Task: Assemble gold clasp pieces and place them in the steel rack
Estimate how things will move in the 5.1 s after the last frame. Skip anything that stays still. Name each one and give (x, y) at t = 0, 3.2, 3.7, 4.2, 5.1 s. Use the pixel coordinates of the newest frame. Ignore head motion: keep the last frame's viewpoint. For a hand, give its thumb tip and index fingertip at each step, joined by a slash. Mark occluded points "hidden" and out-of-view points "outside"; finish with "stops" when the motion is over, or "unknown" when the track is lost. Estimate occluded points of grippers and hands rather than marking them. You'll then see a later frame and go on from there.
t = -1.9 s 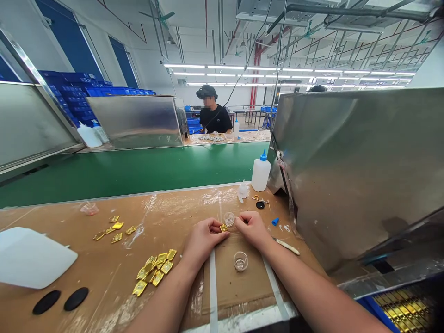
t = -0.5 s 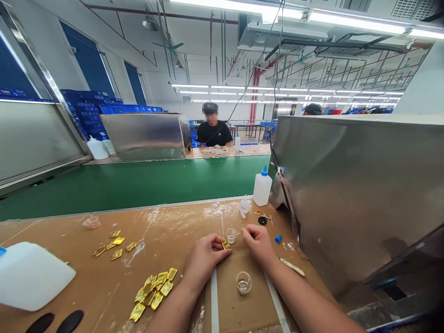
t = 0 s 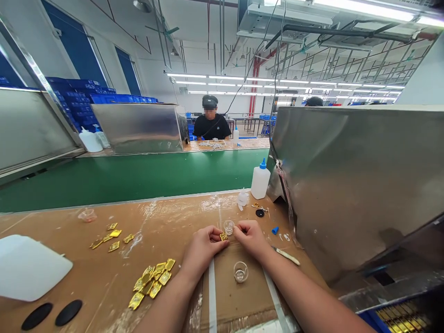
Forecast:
gold rectangular clasp plate: (223, 236) hidden hidden (223, 210) (226, 214)

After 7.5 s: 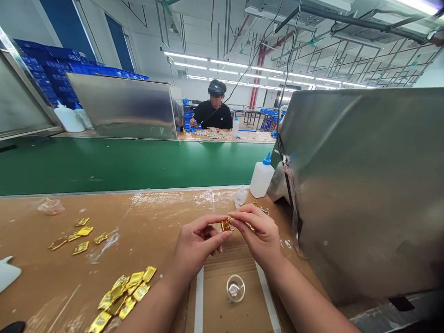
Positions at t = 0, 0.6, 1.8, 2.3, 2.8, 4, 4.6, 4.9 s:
gold rectangular clasp plate: (225, 226) (227, 226) (226, 227) (225, 226) (225, 227) (221, 222) (229, 234) (230, 236)
gold ring-shaped clasp piece: (229, 219) (228, 221) (227, 224) (226, 224) (226, 224) (223, 218) (229, 228) (229, 230)
left hand: (230, 233)/(227, 220) (230, 233)/(229, 218) (231, 233)/(230, 219) (231, 233)/(228, 219) (231, 232)/(228, 219) (223, 224)/(228, 218) (227, 232)/(236, 238) (226, 233)/(233, 244)
right hand: (234, 223)/(228, 216) (235, 225)/(228, 217) (234, 228)/(227, 224) (233, 228)/(228, 223) (233, 228)/(227, 224) (235, 229)/(232, 216) (227, 240)/(230, 233) (228, 241)/(230, 237)

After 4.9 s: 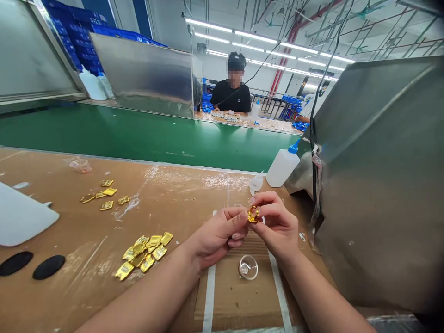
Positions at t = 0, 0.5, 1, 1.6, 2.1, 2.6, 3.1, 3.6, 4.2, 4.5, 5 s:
gold rectangular clasp plate: (253, 217) (252, 218) (253, 220) (257, 220) (258, 223) (259, 225) (260, 226) (260, 224) (259, 223) (258, 225) (260, 230)
gold ring-shaped clasp piece: (253, 211) (251, 212) (254, 214) (259, 212) (257, 215) (257, 215) (259, 216) (259, 216) (257, 214) (257, 216) (258, 220)
left hand: (252, 214)/(254, 226) (250, 212)/(247, 227) (251, 211)/(252, 226) (254, 225)/(256, 217) (254, 229)/(257, 223) (255, 230)/(258, 222) (255, 232)/(261, 224) (253, 230)/(257, 222) (252, 230)/(253, 218) (253, 228)/(251, 218) (254, 235)/(254, 226)
right hand: (250, 222)/(255, 218) (249, 222)/(253, 219) (250, 220)/(254, 216) (257, 222)/(261, 218) (257, 227)/(260, 223) (260, 227)/(259, 223) (259, 227)/(260, 224) (259, 226)/(259, 223) (256, 225)/(259, 224) (255, 226)/(259, 223) (258, 232)/(260, 226)

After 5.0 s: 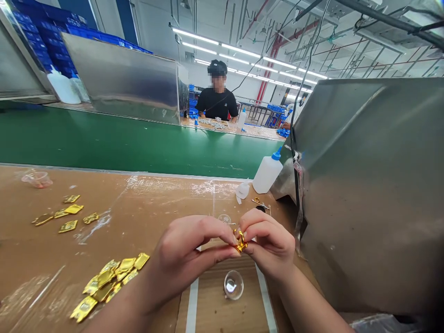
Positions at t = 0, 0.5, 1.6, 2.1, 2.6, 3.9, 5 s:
gold rectangular clasp plate: (241, 246) (239, 243) (234, 236) (220, 233) (222, 226) (239, 244) (239, 244)
gold ring-shaped clasp piece: (239, 236) (238, 233) (235, 226) (220, 222) (222, 217) (239, 235) (239, 235)
left hand: (235, 253)/(233, 244) (233, 250)/(234, 245) (229, 236)/(222, 225) unknown
right hand: (239, 249)/(241, 242) (239, 244)/(242, 241) (244, 243)/(242, 235) (213, 258)/(215, 231) (260, 219)/(234, 228) (237, 246)/(229, 252) (238, 246)/(228, 249)

